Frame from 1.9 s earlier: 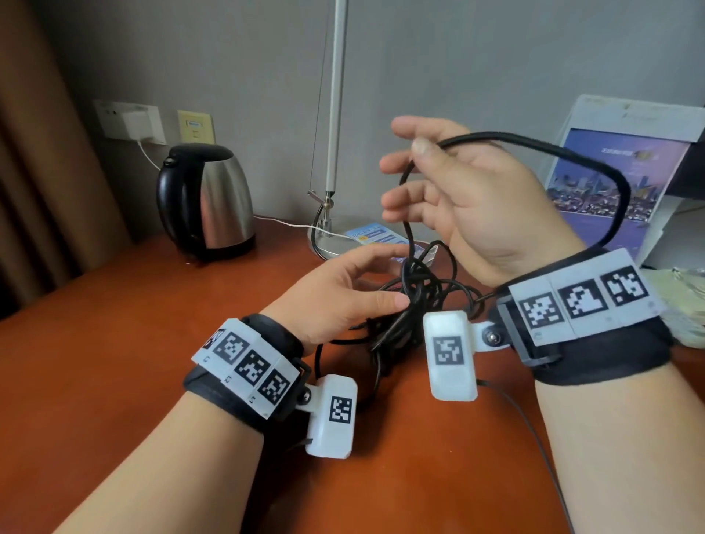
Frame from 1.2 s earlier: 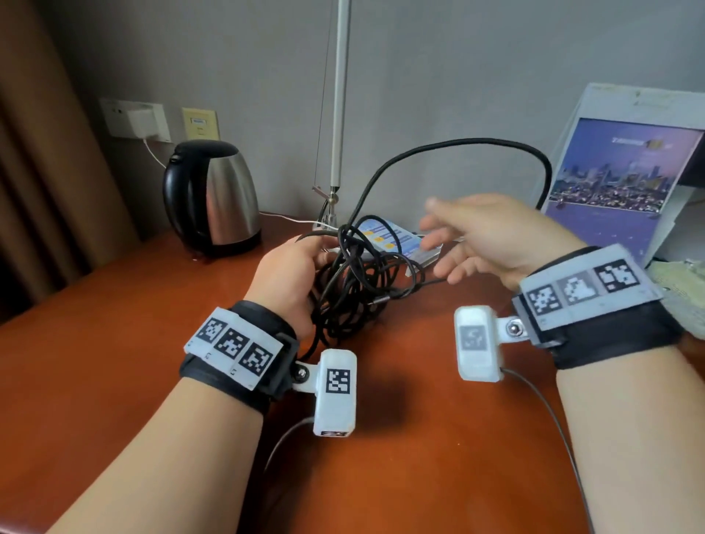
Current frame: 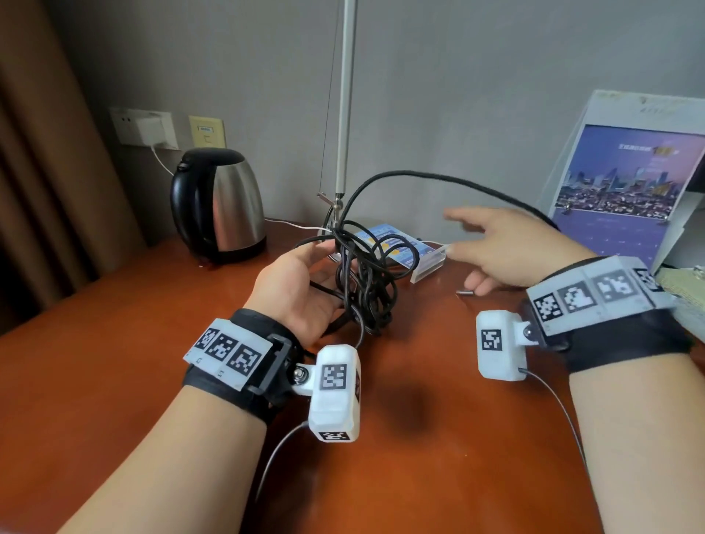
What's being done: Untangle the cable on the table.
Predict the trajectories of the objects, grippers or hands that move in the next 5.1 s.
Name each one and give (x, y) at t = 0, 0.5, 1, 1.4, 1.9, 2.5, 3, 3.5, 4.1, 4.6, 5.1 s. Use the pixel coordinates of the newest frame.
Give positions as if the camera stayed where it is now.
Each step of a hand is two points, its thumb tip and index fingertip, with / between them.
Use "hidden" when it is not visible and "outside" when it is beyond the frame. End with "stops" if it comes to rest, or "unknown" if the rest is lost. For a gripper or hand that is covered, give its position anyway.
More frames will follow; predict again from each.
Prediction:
tangled black cable: (365, 275) (395, 301) (403, 297) (407, 281) (410, 281) (432, 282) (423, 287) (423, 287) (434, 288) (431, 263) (374, 250)
left hand: (328, 248)/(344, 246) (361, 266)/(388, 261) (385, 280)/(363, 278) (300, 241)/(303, 255) (348, 231)/(339, 198) (269, 222)/(278, 232) (304, 210)/(209, 160) (318, 198)/(320, 216) (252, 225)/(209, 217) (352, 229)/(352, 231) (328, 204)/(394, 252)
right hand: (448, 249)/(439, 212) (360, 258)/(398, 279) (398, 262)/(407, 273) (441, 255)/(446, 271) (433, 239)/(438, 256) (451, 237)/(466, 261) (426, 241)/(431, 254) (427, 239)/(427, 253) (449, 241)/(451, 265) (427, 214)/(424, 223) (403, 311)/(354, 274)

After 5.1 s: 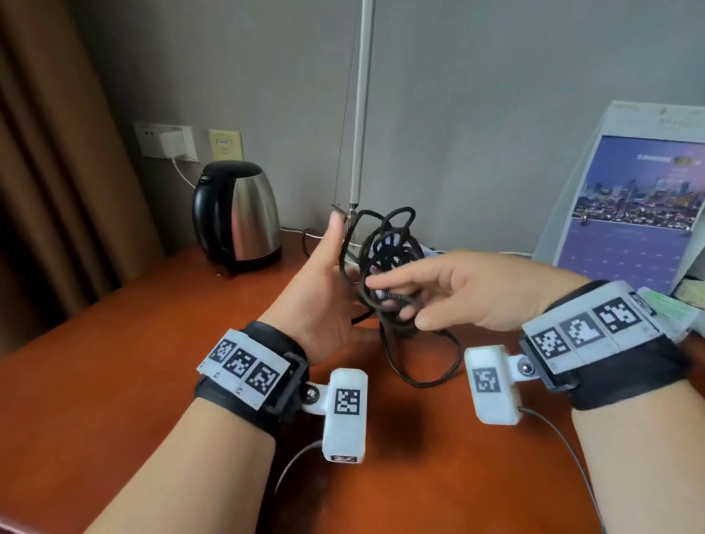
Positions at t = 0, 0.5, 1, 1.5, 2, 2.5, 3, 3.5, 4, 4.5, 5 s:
tangled black cable: (390, 262) (390, 291) (398, 291) (399, 300) (397, 309) (413, 307) (460, 280) (428, 314) (442, 319) (433, 321) (440, 332)
left hand: (346, 217)/(410, 264) (380, 285)/(387, 265) (391, 304)/(396, 258) (397, 281)/(388, 264) (372, 263)/(385, 265) (358, 254)/(373, 263) (337, 260)/(349, 270) (355, 283)/(359, 271) (344, 280)/(339, 279) (329, 267)/(324, 278) (356, 250)/(346, 243)
right hand: (419, 322)/(370, 285) (437, 265)/(429, 274) (410, 259)/(419, 247) (418, 286)/(403, 267) (419, 272)/(409, 281) (422, 265)/(430, 268) (517, 206)/(508, 223) (449, 249)/(454, 254) (536, 220)/(538, 219) (570, 181)/(533, 219) (473, 204)/(451, 177)

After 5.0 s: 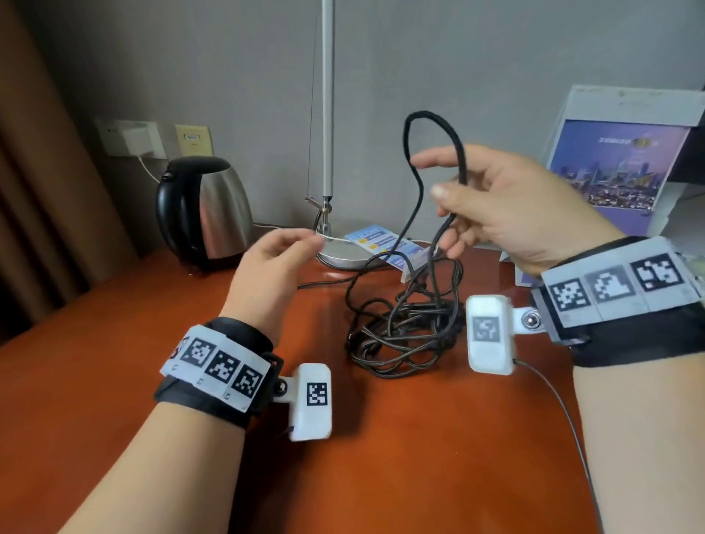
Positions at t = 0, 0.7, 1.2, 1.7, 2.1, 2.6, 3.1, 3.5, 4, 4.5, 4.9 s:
tangled black cable: (410, 319) (377, 299) (367, 297) (371, 295) (353, 298) (349, 306) (325, 254) (332, 258) (337, 272) (325, 268) (345, 280)
left hand: (325, 242)/(316, 235) (385, 326)/(371, 280) (357, 299)/(358, 285) (354, 289)/(367, 280) (345, 269)/(361, 270) (350, 277)/(355, 273) (289, 252)/(300, 245) (298, 231)/(299, 238) (323, 238)/(323, 245) (291, 236)/(296, 240) (326, 239)/(330, 241)
right hand: (437, 191)/(413, 164) (545, 67)/(470, 82) (488, 125)/(478, 100) (387, 243)/(387, 250) (364, 268)/(388, 282) (357, 284)/(379, 294) (474, 234)/(469, 229) (465, 233)/(462, 208) (348, 244)/(347, 232) (484, 222)/(483, 237) (355, 236)/(349, 193)

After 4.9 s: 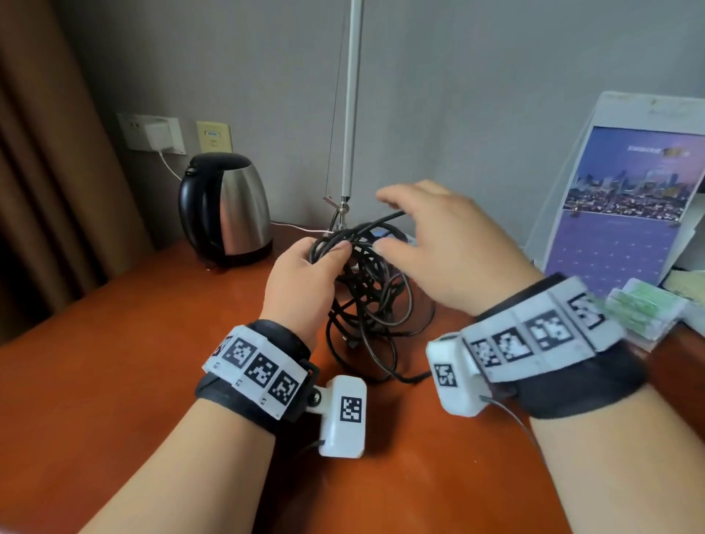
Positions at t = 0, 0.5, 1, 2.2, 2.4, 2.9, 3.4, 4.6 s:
tangled black cable: (366, 281) (349, 270) (368, 249) (357, 240) (353, 243) (355, 250) (375, 254) (379, 301)
left hand: (349, 239)/(352, 241) (314, 243)/(321, 242) (326, 231)/(343, 231) (305, 228)/(335, 232) (301, 232)/(333, 236) (315, 235)/(330, 233) (336, 234)/(371, 240) (393, 290)/(385, 265)
right hand: (380, 237)/(375, 194) (505, 191)/(511, 215) (439, 241)/(432, 254) (442, 238)/(453, 255) (465, 215)/(474, 236) (454, 228)/(452, 237) (410, 258)/(407, 249) (441, 252)/(429, 259)

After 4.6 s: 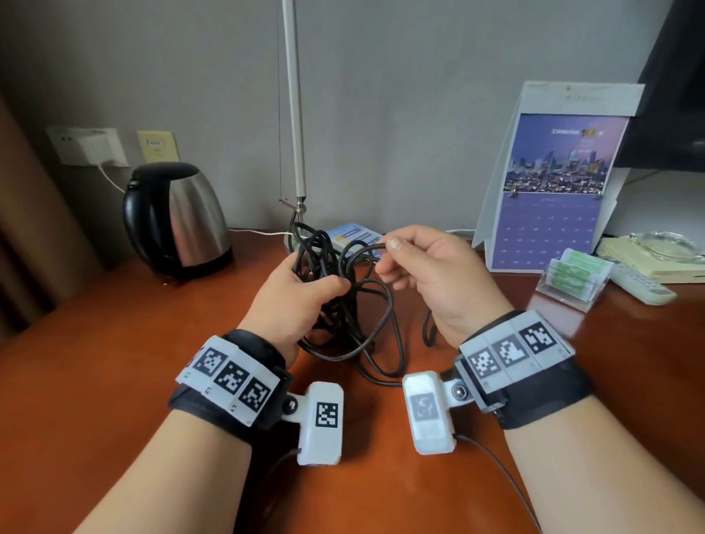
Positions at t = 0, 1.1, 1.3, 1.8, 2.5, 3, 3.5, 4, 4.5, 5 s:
tangled black cable: (339, 295) (345, 266) (330, 263) (328, 256) (328, 255) (322, 256) (311, 265) (300, 251) (314, 249) (322, 263)
left hand: (351, 283)/(342, 260) (361, 285)/(358, 243) (349, 274)/(338, 240) (345, 263)/(332, 237) (343, 260)/(330, 235) (339, 263)/(327, 235) (316, 252)/(305, 234) (276, 228)/(283, 233) (272, 227)/(295, 226) (313, 235)/(345, 242)
right hand: (392, 242)/(380, 250) (393, 230)/(388, 268) (437, 192)/(412, 201) (380, 223)/(374, 229) (413, 203)/(397, 213) (519, 161)/(482, 160) (498, 185)/(472, 184) (383, 256)/(380, 250) (388, 244)/(379, 237) (371, 272)/(357, 260)

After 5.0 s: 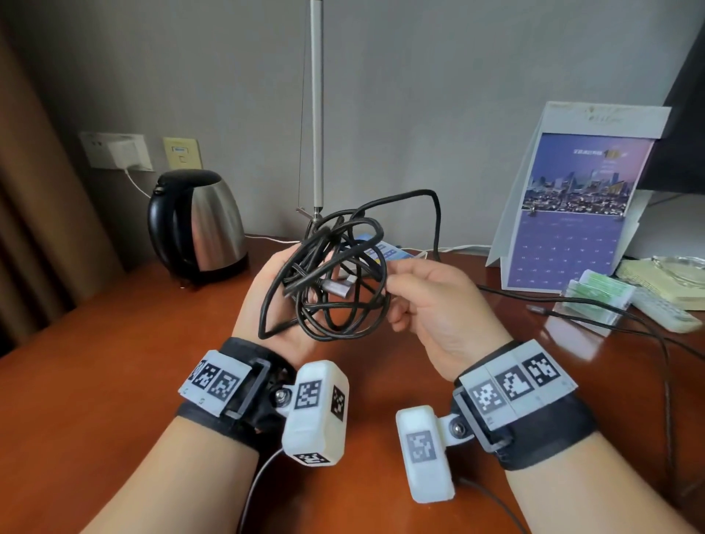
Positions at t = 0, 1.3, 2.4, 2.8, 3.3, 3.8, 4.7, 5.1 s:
tangled black cable: (339, 275) (339, 270) (284, 247) (343, 262) (337, 267) (338, 268) (352, 278) (367, 292)
left hand: (332, 248)/(364, 256) (319, 287)/(324, 257) (280, 258)/(281, 249) (329, 268)/(331, 243) (339, 274)/(335, 251) (337, 260)/(337, 249) (353, 270)/(355, 233) (374, 286)/(389, 247)
right hand: (387, 286)/(373, 273) (437, 246)/(427, 256) (371, 290)/(365, 243) (505, 202)/(466, 195) (533, 186)/(476, 225) (487, 195)/(448, 243) (416, 226)/(394, 234) (422, 225)/(396, 225)

